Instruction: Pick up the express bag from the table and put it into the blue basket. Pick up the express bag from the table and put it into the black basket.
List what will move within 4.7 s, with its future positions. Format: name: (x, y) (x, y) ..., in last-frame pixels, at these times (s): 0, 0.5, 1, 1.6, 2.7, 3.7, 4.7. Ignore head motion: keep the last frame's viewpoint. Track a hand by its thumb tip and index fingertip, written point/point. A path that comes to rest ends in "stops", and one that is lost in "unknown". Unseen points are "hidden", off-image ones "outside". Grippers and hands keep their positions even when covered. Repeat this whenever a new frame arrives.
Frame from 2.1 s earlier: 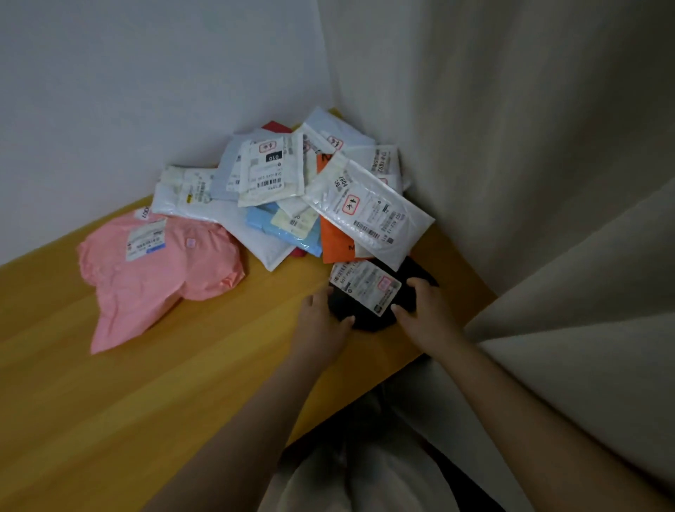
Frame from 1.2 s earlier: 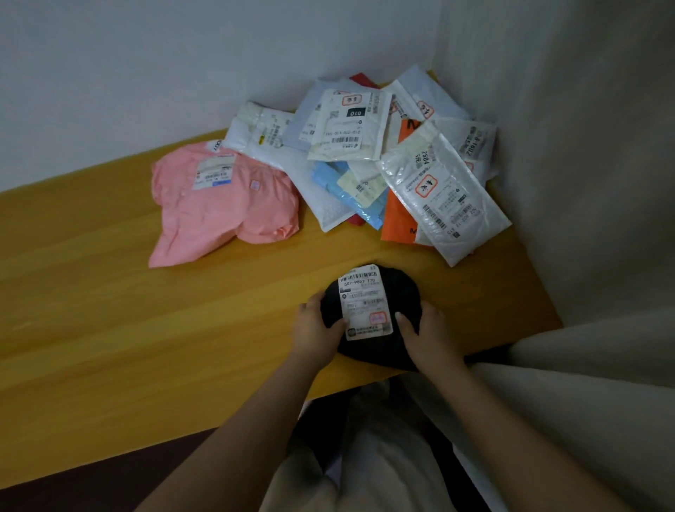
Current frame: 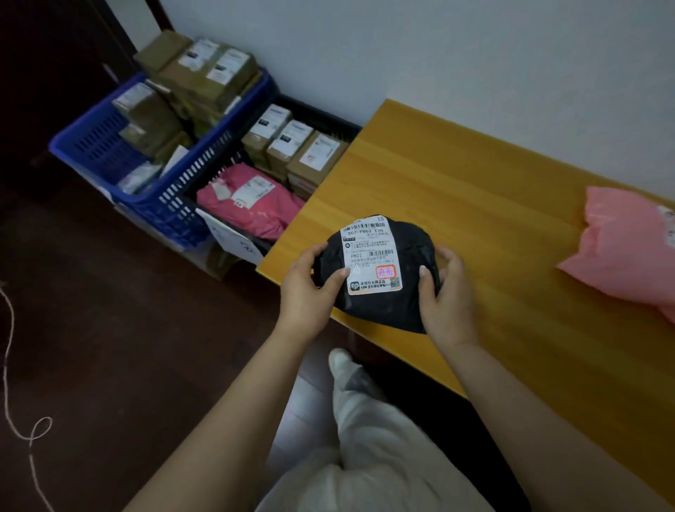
black express bag: (378, 272) (263, 196) (143, 183) (129, 159) (138, 167) outside hidden
left hand: (346, 267)/(328, 244) (231, 203)/(220, 185) (106, 175)/(108, 162) (95, 150)/(99, 141) (115, 149)/(124, 144) (56, 41)/(105, 50) (363, 259)/(392, 249)
right hand: (425, 267)/(435, 246) (294, 182)/(298, 168) (166, 177)/(177, 164) (141, 149)/(153, 137) (142, 161)/(160, 151) (92, 69)/(124, 71) (354, 308)/(414, 319)

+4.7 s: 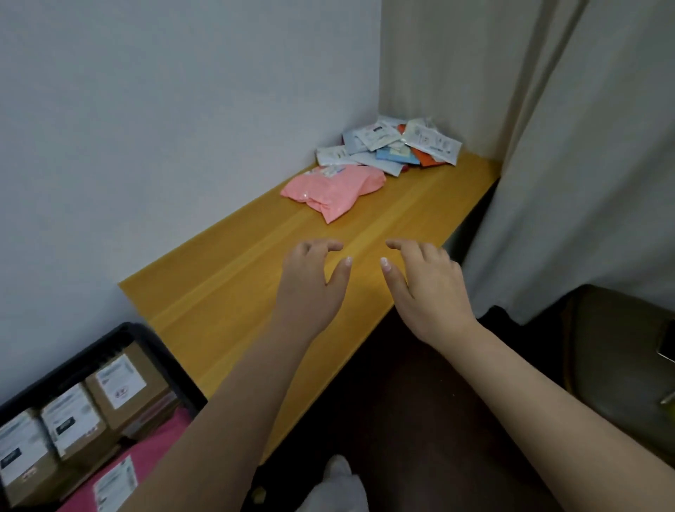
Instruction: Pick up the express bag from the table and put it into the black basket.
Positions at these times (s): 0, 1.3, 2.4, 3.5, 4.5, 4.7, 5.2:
long white express bag: (432, 143) (432, 143) (429, 143) (417, 144) (333, 254) (297, 283) (194, 385)
left hand: (348, 260)/(343, 248) (470, 148)/(460, 141) (434, 134)/(420, 133) (407, 151)/(409, 151) (350, 270)/(328, 277) (311, 299)/(288, 304) (205, 400)/(180, 406)
right hand: (383, 262)/(389, 243) (500, 141)/(495, 146) (438, 148)/(441, 134) (420, 133)/(405, 116) (361, 263)/(325, 237) (311, 273)/(286, 268) (198, 369)/(177, 365)

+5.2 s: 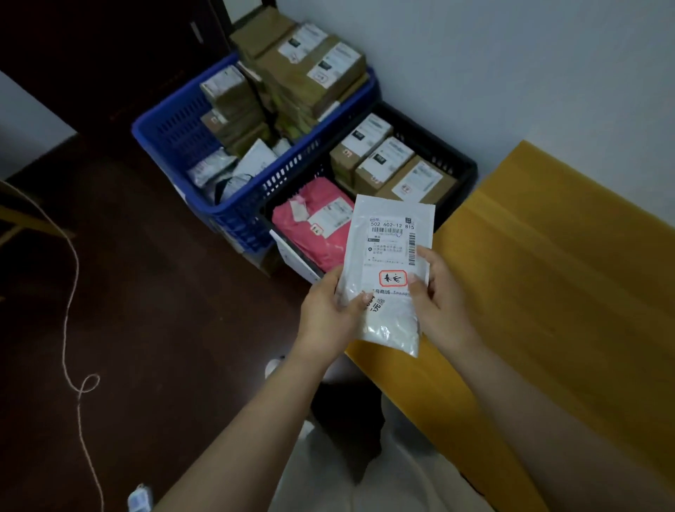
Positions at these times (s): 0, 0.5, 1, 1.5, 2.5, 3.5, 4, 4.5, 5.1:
long white express bag: (388, 272) (301, 264) (320, 244) (353, 236) (352, 243) stops
left hand: (370, 291)/(364, 267) (279, 260)/(287, 246) (299, 242)/(306, 221) (329, 245)/(338, 228) (317, 232)/(333, 213) (525, 498)/(563, 469) outside outside outside
right hand: (407, 273)/(412, 247) (315, 268)/(334, 260) (318, 239)/(345, 246) (338, 247)/(377, 232) (332, 242)/(366, 239) outside outside outside outside

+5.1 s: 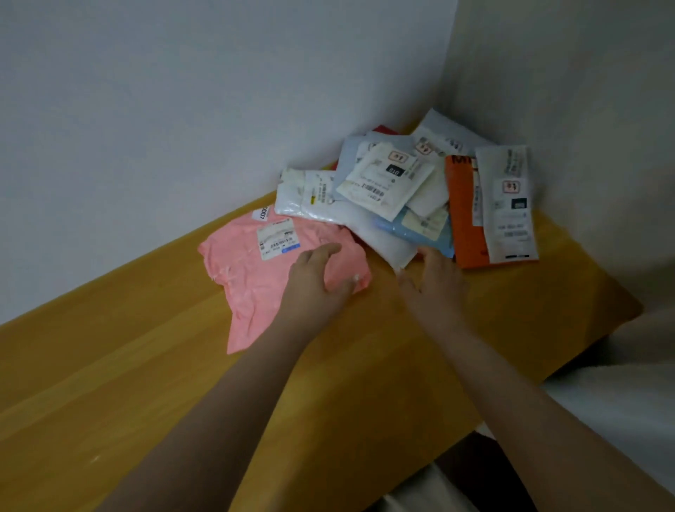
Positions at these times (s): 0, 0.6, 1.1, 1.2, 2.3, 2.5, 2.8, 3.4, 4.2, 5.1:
small white square express bag: (385, 179) (393, 177) (382, 191) (378, 187) (123, 450) outside outside outside outside outside
left hand: (356, 277)/(340, 242) (383, 194)/(357, 171) (369, 214)/(351, 180) (365, 209)/(333, 185) outside outside outside outside outside outside
right hand: (399, 267)/(422, 245) (404, 187)/(432, 161) (400, 176)/(400, 177) (400, 182)/(397, 182) (140, 482)/(129, 421) outside/(72, 491) outside outside outside outside

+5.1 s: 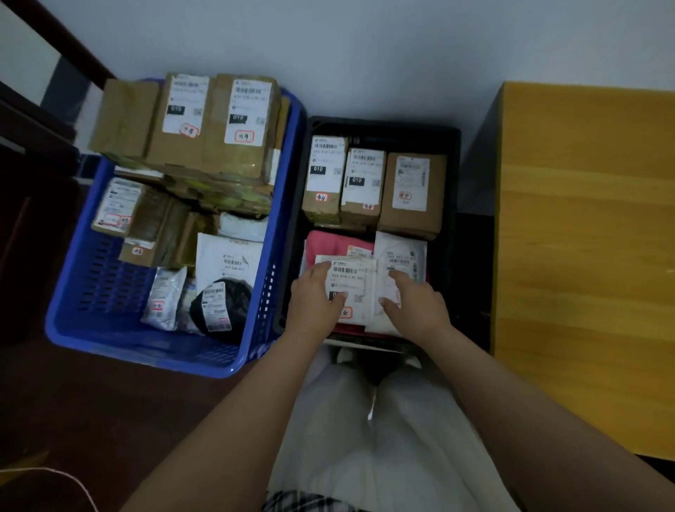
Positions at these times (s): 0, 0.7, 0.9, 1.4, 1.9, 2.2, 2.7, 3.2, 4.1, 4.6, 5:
left hand: (343, 292)/(329, 261) (475, 278)/(468, 247) (561, 313)/(549, 276) outside outside outside outside outside outside outside outside
right hand: (381, 294)/(392, 267) (506, 295)/(512, 274) (592, 328)/(595, 303) outside outside outside outside outside outside outside outside

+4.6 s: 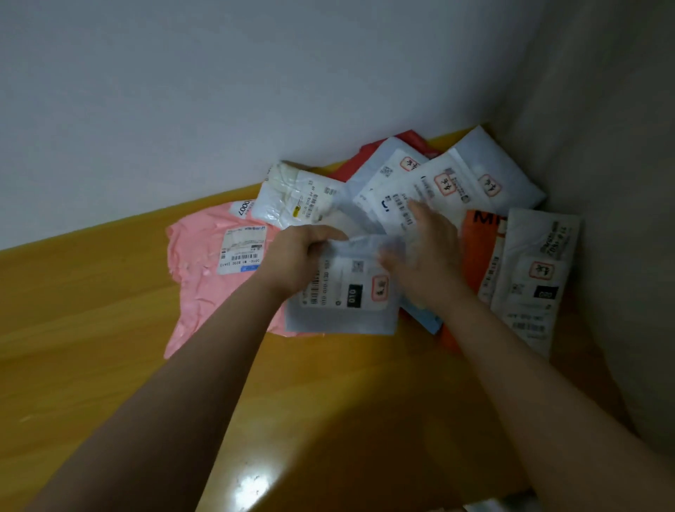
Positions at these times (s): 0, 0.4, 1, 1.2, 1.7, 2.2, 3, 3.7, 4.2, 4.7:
gray-blue express bag: (346, 286) (330, 304) (256, 404) (172, 503) outside outside outside outside outside outside
left hand: (316, 239)/(343, 234) (278, 290)/(241, 250) (229, 428)/(189, 385) (157, 505)/(115, 467) outside outside outside outside outside outside
right hand: (377, 249)/(408, 201) (374, 294)/(367, 292) (317, 375)/(317, 365) (249, 451)/(246, 442) outside outside outside outside outside outside

